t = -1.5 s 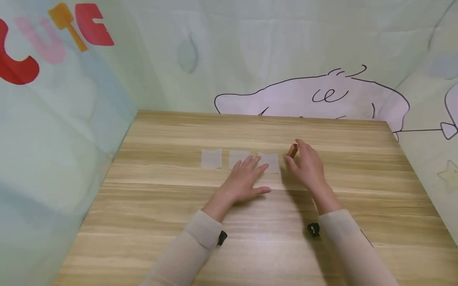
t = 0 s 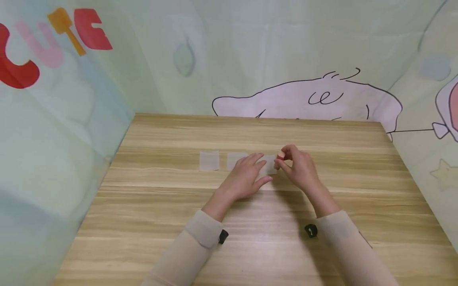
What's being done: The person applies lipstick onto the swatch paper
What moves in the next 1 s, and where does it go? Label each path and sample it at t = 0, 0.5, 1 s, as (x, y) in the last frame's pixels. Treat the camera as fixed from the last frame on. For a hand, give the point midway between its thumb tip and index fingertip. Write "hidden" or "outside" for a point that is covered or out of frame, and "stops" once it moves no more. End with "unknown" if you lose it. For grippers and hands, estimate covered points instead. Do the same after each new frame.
red and gold lipstick cap: (281, 156) (274, 154) (261, 159)
left hand: (259, 169) (257, 167) (252, 163)
right hand: (269, 156) (261, 153) (253, 163)

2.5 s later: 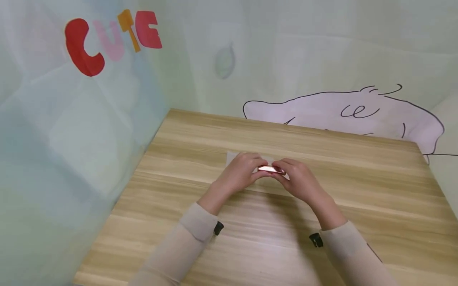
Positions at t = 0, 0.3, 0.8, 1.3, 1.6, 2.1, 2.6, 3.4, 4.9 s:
red lipstick tube with metallic barrel: hidden (270, 171) (261, 173) (257, 175) (257, 175) (264, 173) (268, 170) stops
red and gold lipstick cap: hidden (257, 170) (248, 170) (243, 173) (243, 174) (231, 170) (220, 167) (205, 166) (195, 171)

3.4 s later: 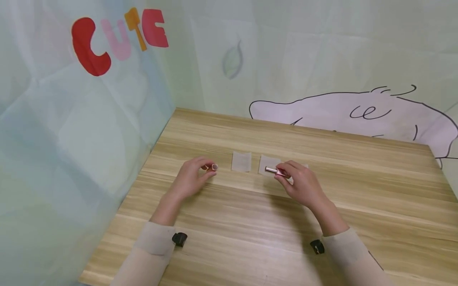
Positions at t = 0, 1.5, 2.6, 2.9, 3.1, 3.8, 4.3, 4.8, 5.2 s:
red lipstick tube with metallic barrel: (277, 172) (276, 171) (273, 172) (270, 171) (268, 171) stops
red and gold lipstick cap: (210, 167) (201, 171) stops
left hand: (209, 170) (197, 171) (234, 166) (246, 168) (253, 169) stops
right hand: (266, 173) (265, 173) (262, 173) (260, 172) (257, 172) stops

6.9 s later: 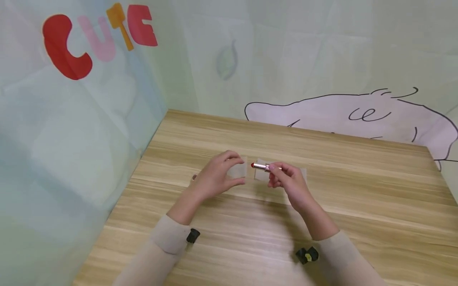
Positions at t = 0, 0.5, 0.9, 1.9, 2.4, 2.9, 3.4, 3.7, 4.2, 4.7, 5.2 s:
red lipstick tube with metallic barrel: (266, 167) (269, 166) (267, 165) (258, 162) (255, 161) (252, 162) (248, 161) (246, 161) (246, 165) (246, 163) (258, 152)
left hand: (236, 172) (224, 178) (224, 180) (225, 183) (225, 185) (225, 185) (225, 186) (224, 186) (225, 186) stops
right hand: (259, 168) (263, 167) (261, 165) (252, 162) (246, 161) (238, 162) (235, 163) (233, 164) (233, 168) (234, 166) (245, 154)

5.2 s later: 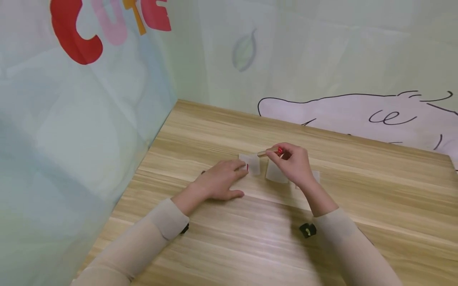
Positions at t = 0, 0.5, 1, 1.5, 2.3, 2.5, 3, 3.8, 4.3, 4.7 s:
red lipstick tube with metallic barrel: (273, 152) (282, 152) (291, 154) (295, 156) (292, 159) (293, 160) (292, 163) (290, 164) (290, 168) (300, 161)
left hand: (237, 182) (246, 182) (256, 185) (262, 187) stops
right hand: (259, 152) (268, 152) (277, 153) (280, 156) (280, 160) (280, 161) (278, 165) (276, 166) (275, 170) (285, 162)

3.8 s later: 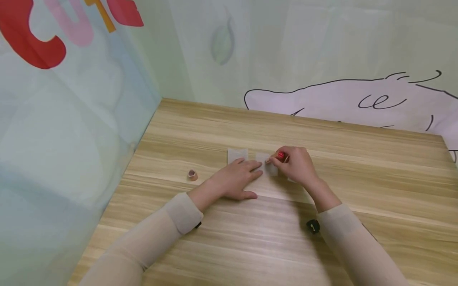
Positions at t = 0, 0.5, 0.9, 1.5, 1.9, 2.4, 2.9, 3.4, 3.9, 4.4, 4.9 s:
red lipstick tube with metallic barrel: (278, 158) (278, 162) (286, 154) (301, 154) (312, 156) (319, 160) (324, 161) (321, 161) (318, 163) stops
left hand: (251, 183) (251, 183) (251, 183) (262, 182) (272, 184) unknown
right hand: (264, 161) (262, 165) (272, 156) (286, 153) (296, 155) (305, 158) (308, 160) (306, 160) (302, 162) (300, 163) (298, 163)

